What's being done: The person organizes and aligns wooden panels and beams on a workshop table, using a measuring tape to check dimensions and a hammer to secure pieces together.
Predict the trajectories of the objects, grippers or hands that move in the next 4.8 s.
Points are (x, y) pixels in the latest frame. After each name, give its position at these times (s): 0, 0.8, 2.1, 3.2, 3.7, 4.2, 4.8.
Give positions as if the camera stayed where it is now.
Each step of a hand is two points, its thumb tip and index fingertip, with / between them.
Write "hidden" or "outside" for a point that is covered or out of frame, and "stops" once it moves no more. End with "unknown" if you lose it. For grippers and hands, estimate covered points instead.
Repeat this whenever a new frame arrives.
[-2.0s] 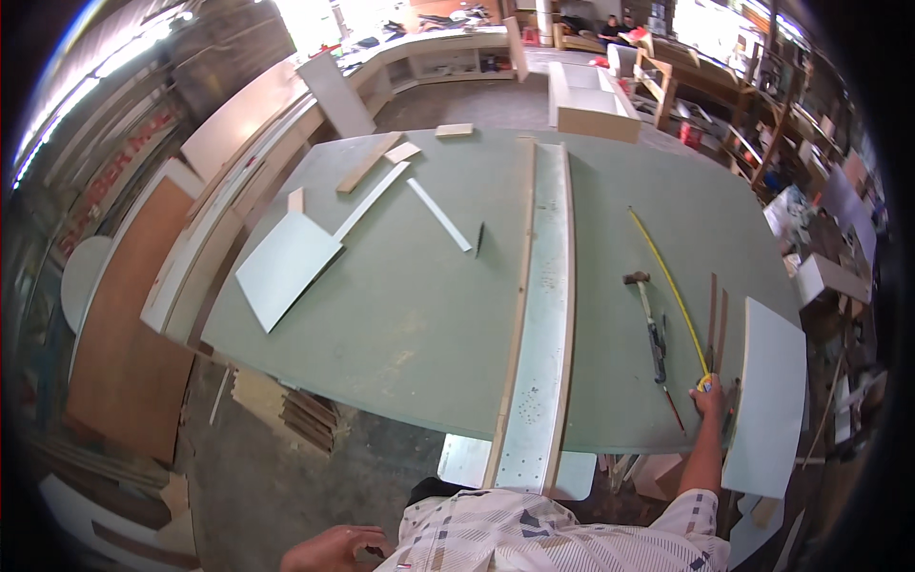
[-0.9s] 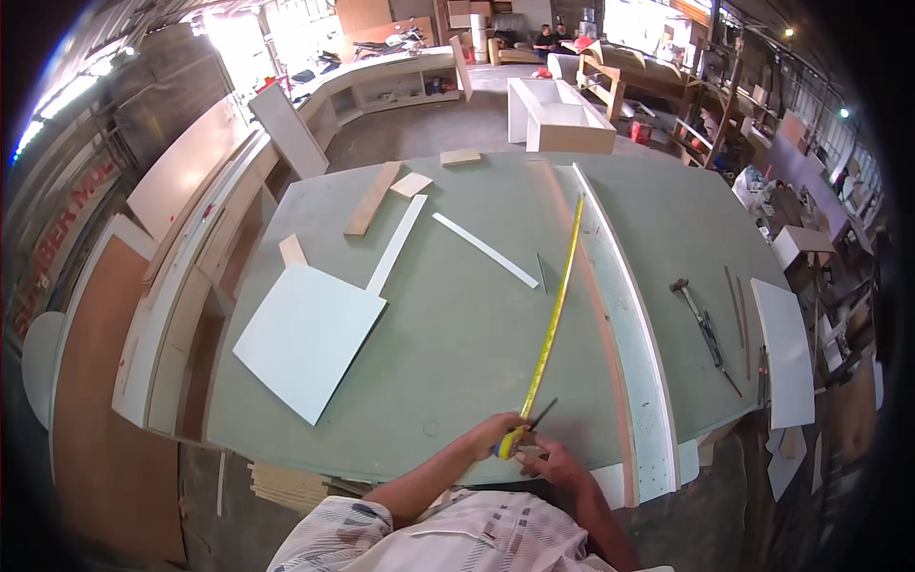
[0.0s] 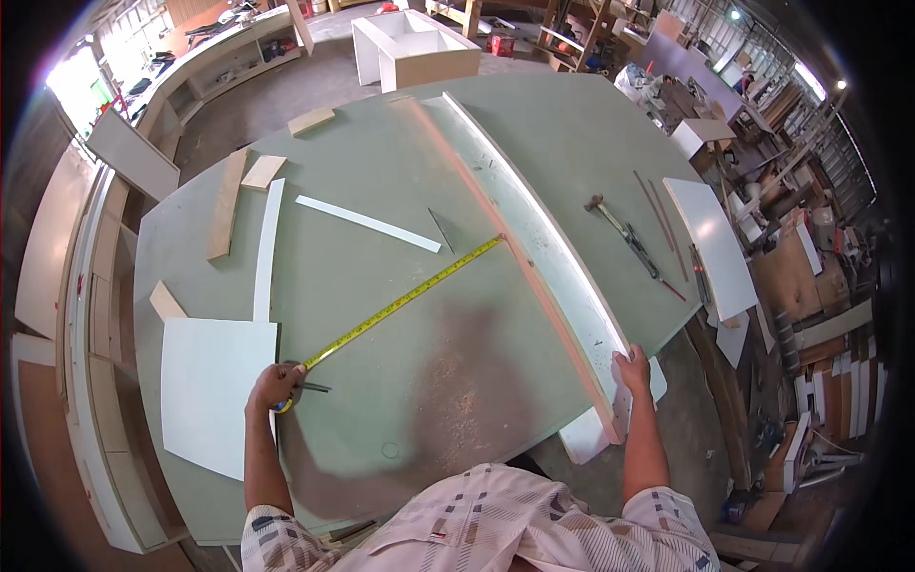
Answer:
blue tape measure with yellow blade: (283, 399) (267, 350) (259, 355) (257, 358) (255, 358) (254, 365) (370, 457)
long white fence with wooden rails: (538, 250) (526, 246) (533, 251) (535, 248) (536, 247) (539, 250) (551, 272)
black pen-like tool: (315, 388) (292, 348) (287, 354) (285, 353) (284, 354) (284, 358) (377, 417)
left hand: (302, 365)/(296, 379) (285, 325)/(274, 340) (278, 330)/(271, 346) (277, 330)/(272, 346) (276, 330)/(270, 346) (273, 338)/(267, 354) (358, 413)/(366, 433)
right hand: (615, 349)/(632, 341) (612, 337)/(621, 332) (610, 344)/(617, 333) (608, 345)/(617, 334) (607, 346)/(616, 336) (606, 348)/(612, 342) (602, 342)/(611, 330)

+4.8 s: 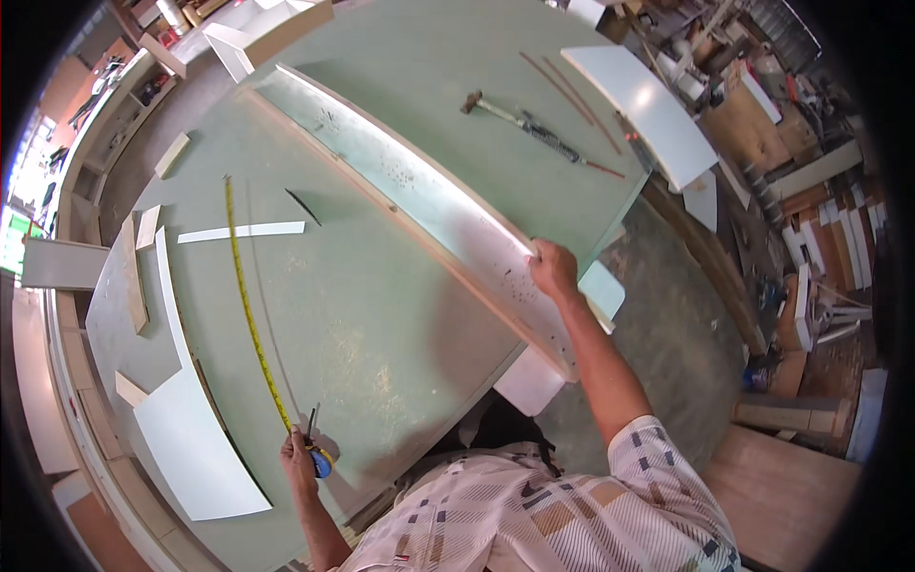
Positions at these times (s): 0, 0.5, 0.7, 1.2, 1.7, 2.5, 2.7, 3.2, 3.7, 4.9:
blue tape measure with yellow blade: (320, 462) (320, 446) (336, 450) stops
hammer with black grip: (520, 123) (520, 123) (520, 123) (499, 118) (508, 127) (547, 285) (555, 272) (548, 268) (509, 174) (347, 71)
long white fence with wooden rails: (423, 203) (437, 211) (437, 211) (437, 211) (422, 197) (444, 220) (441, 223) (437, 214) (412, 193) (380, 159)
left hand: (292, 424)/(309, 439) (305, 426)/(288, 441) (367, 365)/(345, 374) (427, 251)/(414, 267) (423, 249)/(418, 264) (426, 238)/(417, 250) (424, 242)/(416, 253) (424, 240)/(413, 251) (398, 224)/(389, 236) (369, 200)/(365, 212)
right hand: (525, 256)/(533, 239) (587, 190)/(590, 180) (573, 155)/(575, 144) (524, 145)/(524, 127) (511, 141)/(514, 138) (557, 298)/(551, 279) (565, 294)/(558, 276) (555, 288)/(553, 272) (515, 189)/(507, 172) (356, 89)/(349, 72)

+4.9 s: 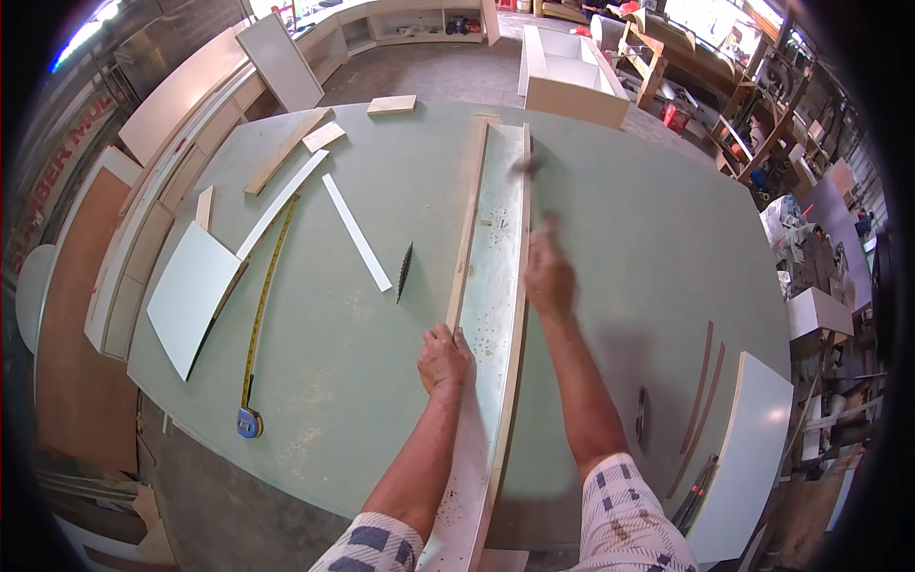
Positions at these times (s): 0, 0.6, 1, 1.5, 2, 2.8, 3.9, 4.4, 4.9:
blue tape measure with yellow blade: (249, 422) (249, 422) (249, 422) (255, 407) (347, 435) (581, 455) (588, 462) stops
hammer with black grip: (539, 217) (571, 415) (558, 449) stops
long white fence with wooden rails: (489, 317) (495, 338) (471, 385) stops
large white rectangular panel: (746, 455) (746, 455) (746, 455) (746, 455) (746, 455) (746, 455) (762, 477) (693, 469) (688, 455)
left hand: (458, 329)/(446, 333) (468, 326)/(454, 328) (451, 375)/(437, 370) (284, 407)/(255, 390) (369, 418)/(359, 400) (587, 451)/(572, 421) outside outside unknown
right hand: (534, 239)/(547, 216) (568, 408)/(564, 403) (593, 539)/(599, 531) outside outside (686, 550)/(674, 538) (765, 514)/(770, 491) (739, 455)/(729, 434) (760, 471)/(744, 418)

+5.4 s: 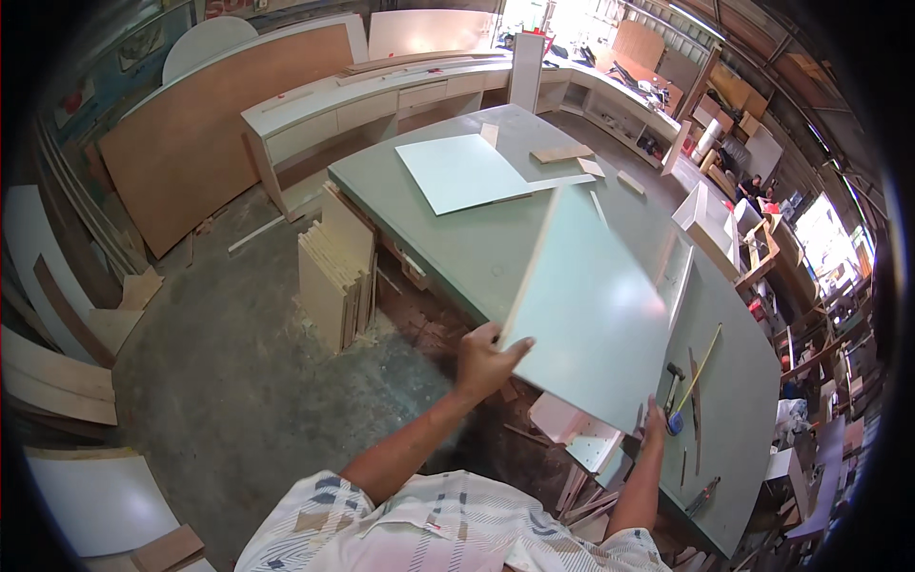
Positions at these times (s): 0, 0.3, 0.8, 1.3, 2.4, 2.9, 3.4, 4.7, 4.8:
large white rectangular panel: (590, 315) (567, 338) (556, 314) (524, 291) (541, 287) (537, 275) (537, 275) (550, 286) (550, 288)
left hand: (532, 340)/(512, 341) (479, 340)/(468, 353) (452, 266)/(433, 279) (429, 245)/(408, 258) (452, 253)/(433, 260) (387, 229)/(389, 241) (404, 257)/(417, 269) (499, 325)/(522, 291) (501, 326)/(525, 290)
right hand: (655, 392)/(652, 397) (651, 401)/(657, 416) (623, 402)/(619, 423) (590, 378)/(589, 393) (531, 337)/(535, 335) (558, 326)/(560, 323) (556, 330)/(560, 327) (553, 377)/(578, 363) (549, 378)/(575, 363)

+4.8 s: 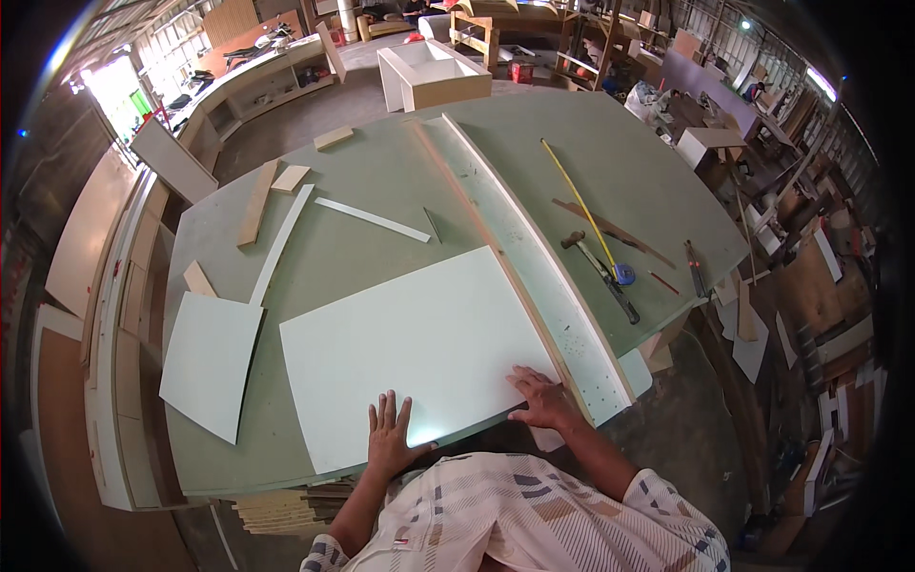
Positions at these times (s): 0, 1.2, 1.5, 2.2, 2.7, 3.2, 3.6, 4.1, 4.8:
large white rectangular panel: (412, 355) (402, 343) (401, 339) (396, 329) (389, 315) (390, 300) (386, 290) (385, 282) (382, 269)
thin white strip: (373, 217) (373, 217) (373, 217) (373, 217) (365, 209) (362, 201) (361, 197) (361, 191) (358, 185)
left hand: (435, 443)/(406, 396) (434, 421)/(419, 376) (433, 415)/(418, 369) (427, 401)/(412, 356) (420, 384)/(405, 341) unknown
right hand: (514, 414)/(511, 375) (506, 394)/(509, 349) (503, 387)/(508, 343) (498, 376)/(502, 331) (489, 357)/(493, 314) (483, 342)/(486, 298) (480, 331)/(481, 288) (475, 319)/(477, 278) (468, 302)/(470, 263)

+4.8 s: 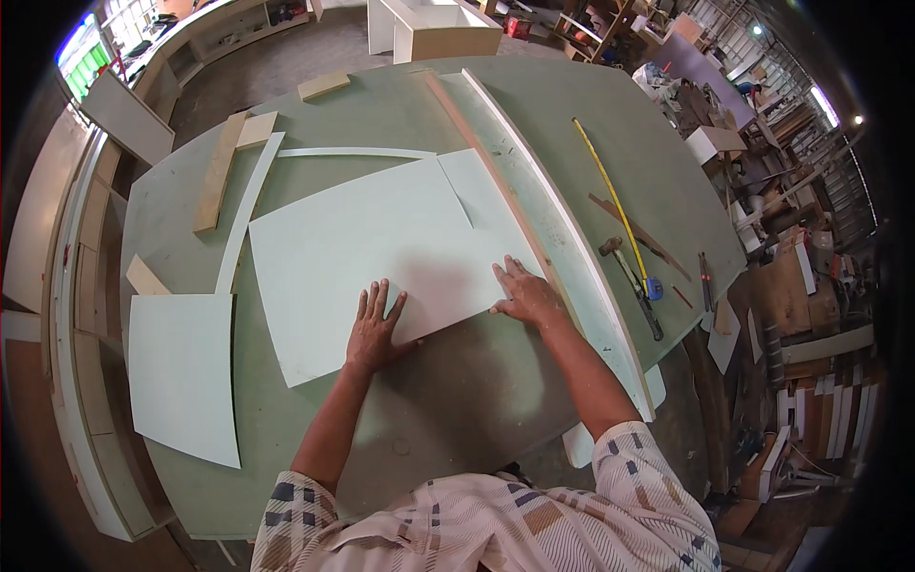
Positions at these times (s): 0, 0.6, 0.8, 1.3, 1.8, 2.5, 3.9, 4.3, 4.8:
large white rectangular panel: (386, 260) (385, 251) (383, 244) (379, 229) (376, 219) (373, 210) (368, 200) (357, 200) (359, 212)
thin white strip: (356, 150) (356, 146) (353, 143) (348, 138) (344, 135) (338, 133) (338, 122) stops
narrow white panel offcut: hidden hidden hidden hidden hidden hidden (466, 168) (452, 147) (436, 111)
left hand: (419, 337)/(405, 287) (418, 327)/(403, 277) (413, 319)/(398, 270) (406, 299)/(392, 250) (401, 285)/(388, 237) (396, 273)/(384, 226) (392, 264)/(380, 217) (393, 266)/(377, 218) (390, 290)/(369, 243)
right hand: (494, 307)/(497, 261) (537, 276)/(528, 256) (534, 266)/(524, 247) (527, 249)/(516, 231) (521, 239)/(511, 220) (517, 230)/(506, 212) (511, 221)/(500, 203) (497, 193)/(486, 178) (472, 152)/(469, 137)

